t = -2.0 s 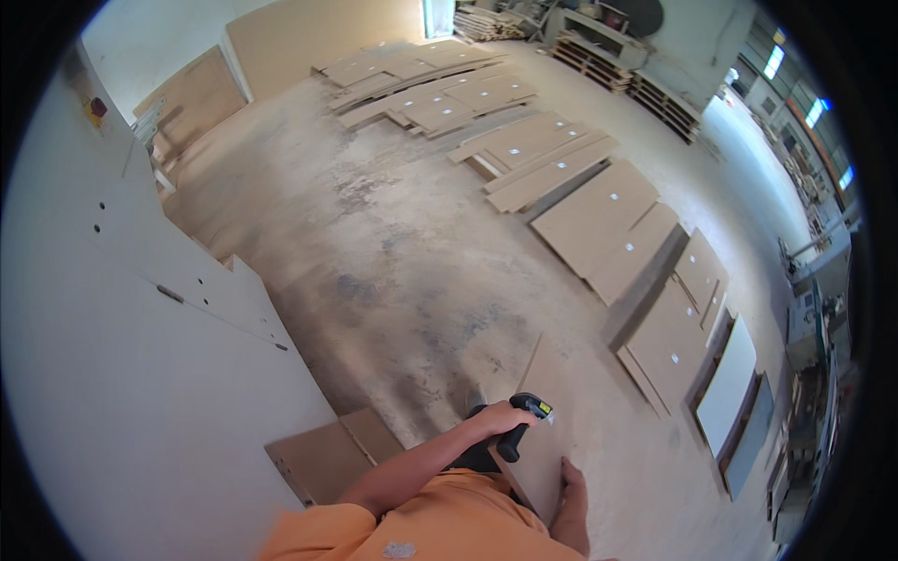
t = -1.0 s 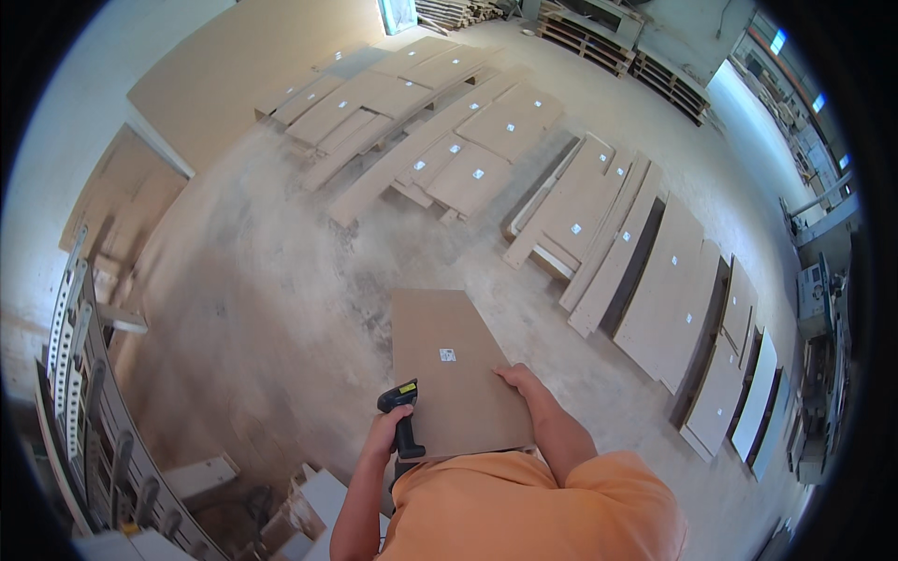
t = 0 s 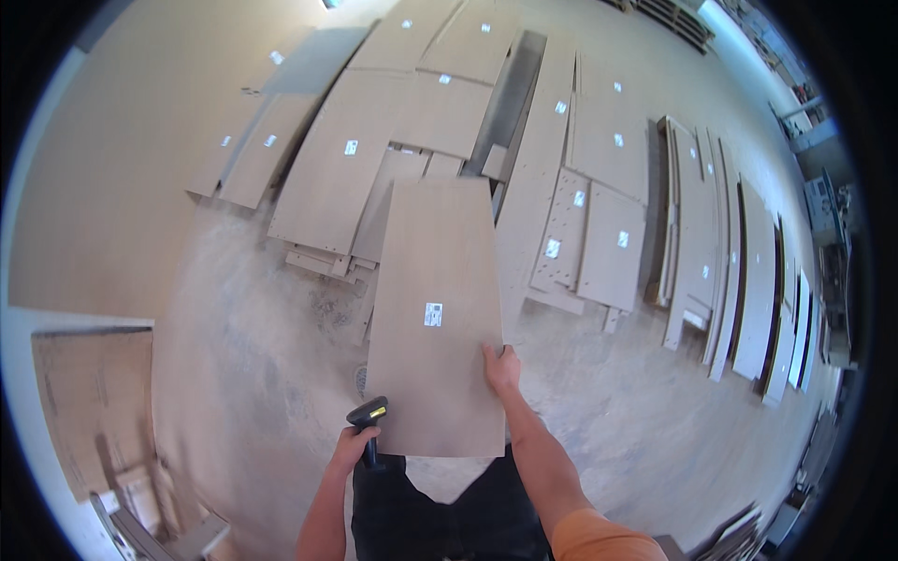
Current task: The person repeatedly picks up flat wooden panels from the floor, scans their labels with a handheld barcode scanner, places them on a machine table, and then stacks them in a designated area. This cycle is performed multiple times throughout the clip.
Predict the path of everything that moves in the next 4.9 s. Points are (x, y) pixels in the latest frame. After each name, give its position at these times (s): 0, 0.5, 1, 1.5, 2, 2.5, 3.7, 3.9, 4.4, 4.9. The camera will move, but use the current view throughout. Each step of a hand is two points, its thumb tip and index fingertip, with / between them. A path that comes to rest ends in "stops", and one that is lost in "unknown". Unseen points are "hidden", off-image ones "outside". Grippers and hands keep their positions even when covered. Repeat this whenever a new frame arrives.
black handheld barcode scanner: (369, 421) (328, 358) (329, 329) (335, 326) (344, 377) (468, 419) outside outside (748, 556) outside
long wooden panel with a central label: (436, 311) (376, 230) (383, 203) (386, 187) (403, 185) (434, 194) hidden hidden hidden hidden
left hand: (380, 429)/(378, 433) (336, 369)/(335, 363) (337, 337)/(335, 333) (345, 332)/(343, 331) (353, 388)/(350, 386) (468, 443)/(459, 427) outside outside (746, 560)/(744, 559) outside
right hand: (485, 348)/(500, 355) (411, 382)/(415, 391) (413, 358)/(416, 366) (423, 317)/(426, 325) (417, 333)/(436, 334) (480, 492)/(484, 484) (643, 558)/(641, 555) (647, 548)/(646, 546) (697, 560)/(693, 560) outside

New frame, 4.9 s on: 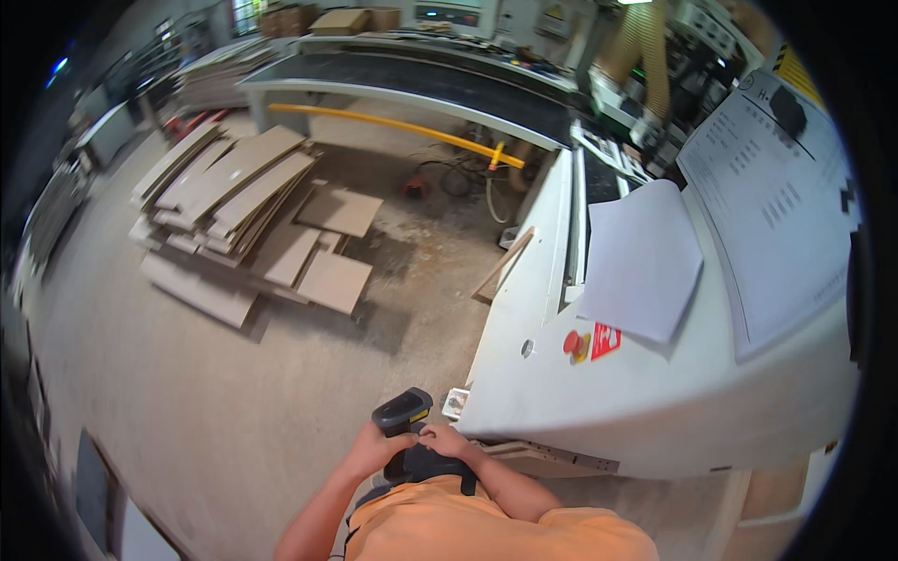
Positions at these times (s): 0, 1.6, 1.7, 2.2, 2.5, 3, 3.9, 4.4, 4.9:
black handheld barcode scanner: (401, 417) (428, 91) (433, 94) (444, 99) (440, 100) (442, 95) (444, 95) (447, 94) (451, 92)
yellow air blow gun: hidden (533, 139) (549, 108) (584, 103) (595, 111) (588, 110) (584, 108) (558, 95) (534, 124)
left hand: (414, 440)/(411, 426) (432, 92)/(430, 97) (437, 95)/(435, 100) (445, 99)/(443, 103) (442, 101)/(442, 106) (445, 95)/(442, 101) (448, 94)/(445, 100) (451, 96)/(449, 100) (455, 93)/(453, 99)
right hand: (420, 438)/(421, 437) (520, 176)/(523, 179) (538, 153)/(549, 154) (592, 146)/(601, 150) (601, 153)/(612, 157) (591, 152)/(602, 155) (590, 150)/(597, 153) (563, 135)/(571, 141) (543, 175)/(537, 184)

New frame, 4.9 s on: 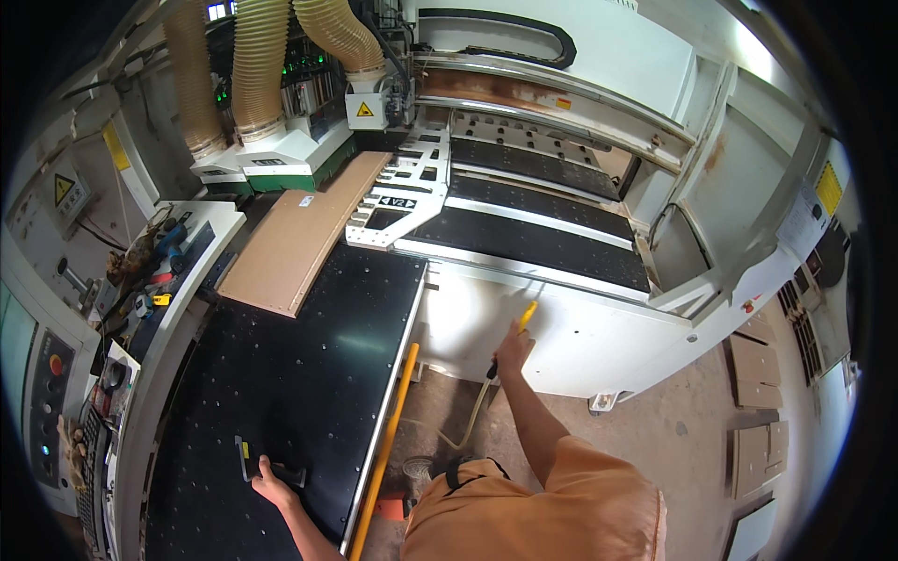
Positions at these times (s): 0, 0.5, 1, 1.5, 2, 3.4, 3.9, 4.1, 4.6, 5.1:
black handheld barcode scanner: (255, 464) (272, 494) (279, 507) (230, 460) (236, 469) outside outside outside outside outside
yellow air blow gun: (526, 317) (398, 459) (412, 321) (412, 406) stops
long grooved wooden panel with drilled holes: (303, 234) (303, 234) (303, 234) (303, 234) (238, 386) outside outside stops
left hand: (260, 456)/(272, 461) (279, 486)/(288, 489) (286, 502)/(294, 501) (236, 455)/(242, 456) (248, 463)/(248, 462) outside outside outside outside outside
right hand: (513, 319)/(506, 330) (422, 448)/(432, 466) (422, 330)/(422, 341) (418, 372)/(420, 372) (351, 315)/(338, 294) outside outside outside outside (269, 536)/(276, 527)

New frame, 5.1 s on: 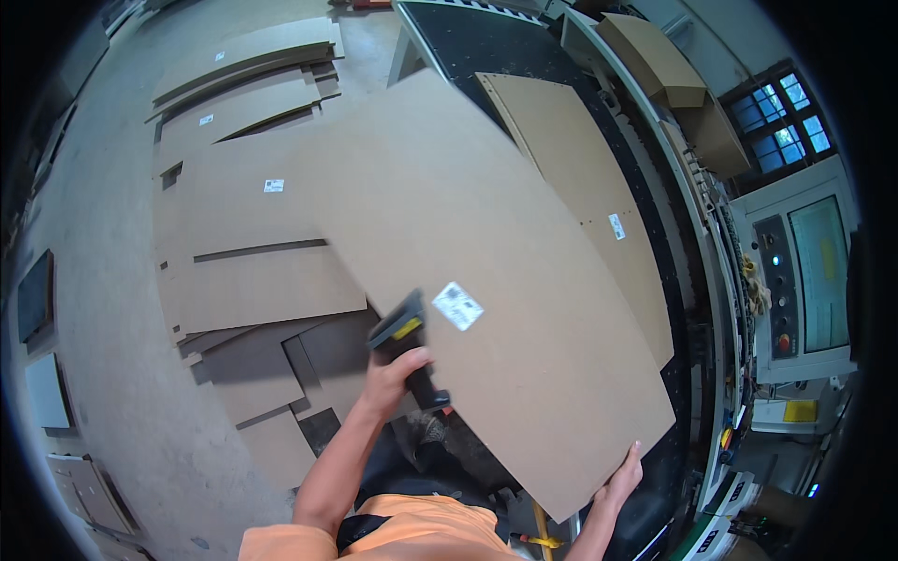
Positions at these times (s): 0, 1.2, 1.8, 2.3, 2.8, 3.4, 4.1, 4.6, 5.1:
black handheld barcode scanner: (404, 338) (278, 369) (262, 338) (237, 326) (259, 365) (390, 432) (633, 505) (661, 487) hidden
long plain wooden panel with an off-centre label: (498, 288) (608, 259) stops
short wooden panel with a label: (255, 192) (255, 192) (251, 203) (225, 245) (241, 271) (459, 375) (706, 520) (682, 512) (639, 499)
left hand: (422, 349)/(424, 350) (289, 369)/(290, 368) (272, 333)/(275, 335) (246, 322)/(247, 326) (270, 364)/(272, 365) (393, 461)/(386, 451) (616, 534)/(617, 520) (649, 513)/(641, 501) unknown
right hand: (638, 442)/(624, 436) (383, 254)/(393, 228) (319, 215)/(343, 193) (307, 279)/(315, 258) (310, 312)/(320, 305) (527, 421)/(517, 406) (626, 526)/(626, 512) (612, 544)/(611, 530) (610, 554)/(606, 551)

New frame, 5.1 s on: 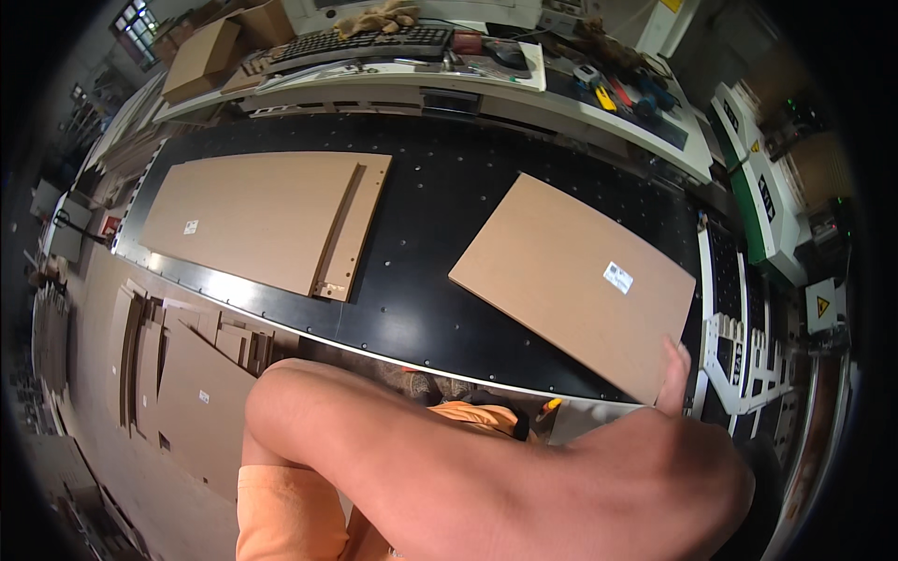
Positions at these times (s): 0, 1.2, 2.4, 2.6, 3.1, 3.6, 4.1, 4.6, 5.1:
black handheld barcode scanner: hidden (387, 340) (393, 366) (356, 374) (291, 365) (295, 431) (370, 546) outside outside
long grooved wooden panel with drilled holes: (355, 227) (355, 227) (355, 227) (355, 227) (355, 227) (343, 427) (440, 556) outside outside
long plain wooden panel with an off-centre label: (246, 217) (246, 217) (246, 217) (246, 217) (241, 260) (224, 341) (296, 520) outside outside
short wooden panel with a label: (582, 280) (674, 239) (656, 237) (621, 241) (621, 241) (621, 241) hidden hidden hidden
left hand: (791, 472)/(767, 428) (393, 349)/(393, 343) (401, 384)/(403, 375) (368, 391)/(368, 373) (301, 366)/(303, 358) (304, 439)/(303, 420) (383, 557)/(378, 544) outside outside
right hand: (661, 343)/(659, 341) (608, 294)/(645, 284) (629, 290)/(657, 279) (540, 265)/(555, 246) (336, 217)/(350, 195) (368, 328)/(383, 296) (395, 392)/(405, 392) outside outside

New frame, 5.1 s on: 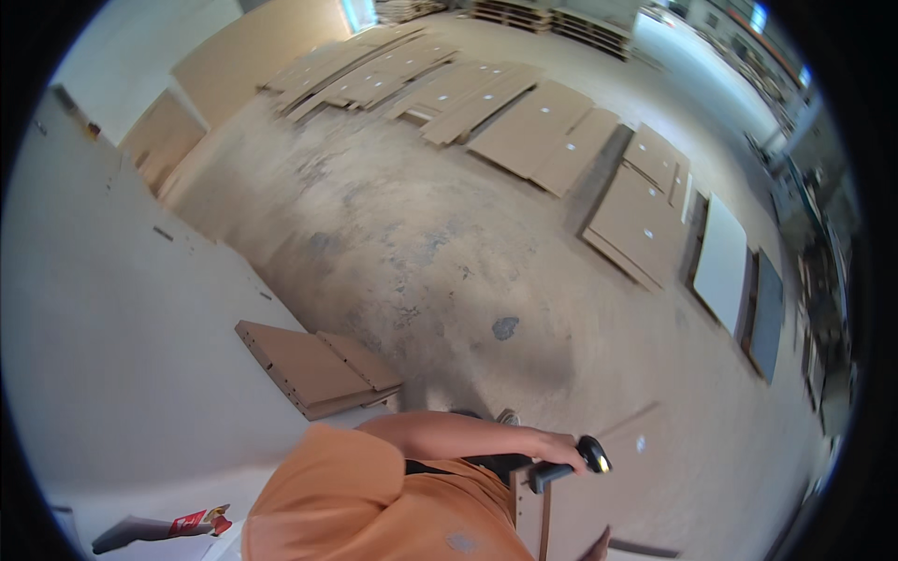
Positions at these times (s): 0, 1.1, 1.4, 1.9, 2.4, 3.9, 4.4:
black handheld barcode scanner: (581, 459) (311, 135) (281, 110) (264, 90) (248, 84) (270, 72) (265, 72)
long grooved wooden panel with drilled holes: (529, 516) (358, 149) (308, 116) (266, 91) (248, 81) (274, 75) (273, 76)
long plain wooden panel with an off-centre label: (603, 491) (367, 145) (332, 119) (309, 101) (289, 91) (307, 67) (306, 64)
left hand: (580, 473)/(567, 474) (317, 129)/(320, 142) (282, 105)/(285, 113) (263, 85)/(265, 94) (247, 80)/(250, 87) (269, 71)/(268, 75) (264, 70)/(263, 75)
right hand: (608, 511)/(589, 514) (401, 136)/(417, 150) (356, 108)/(369, 120) (322, 88)/(328, 98) (298, 79)/(299, 88) (309, 70)/(310, 80) (303, 76)/(303, 83)

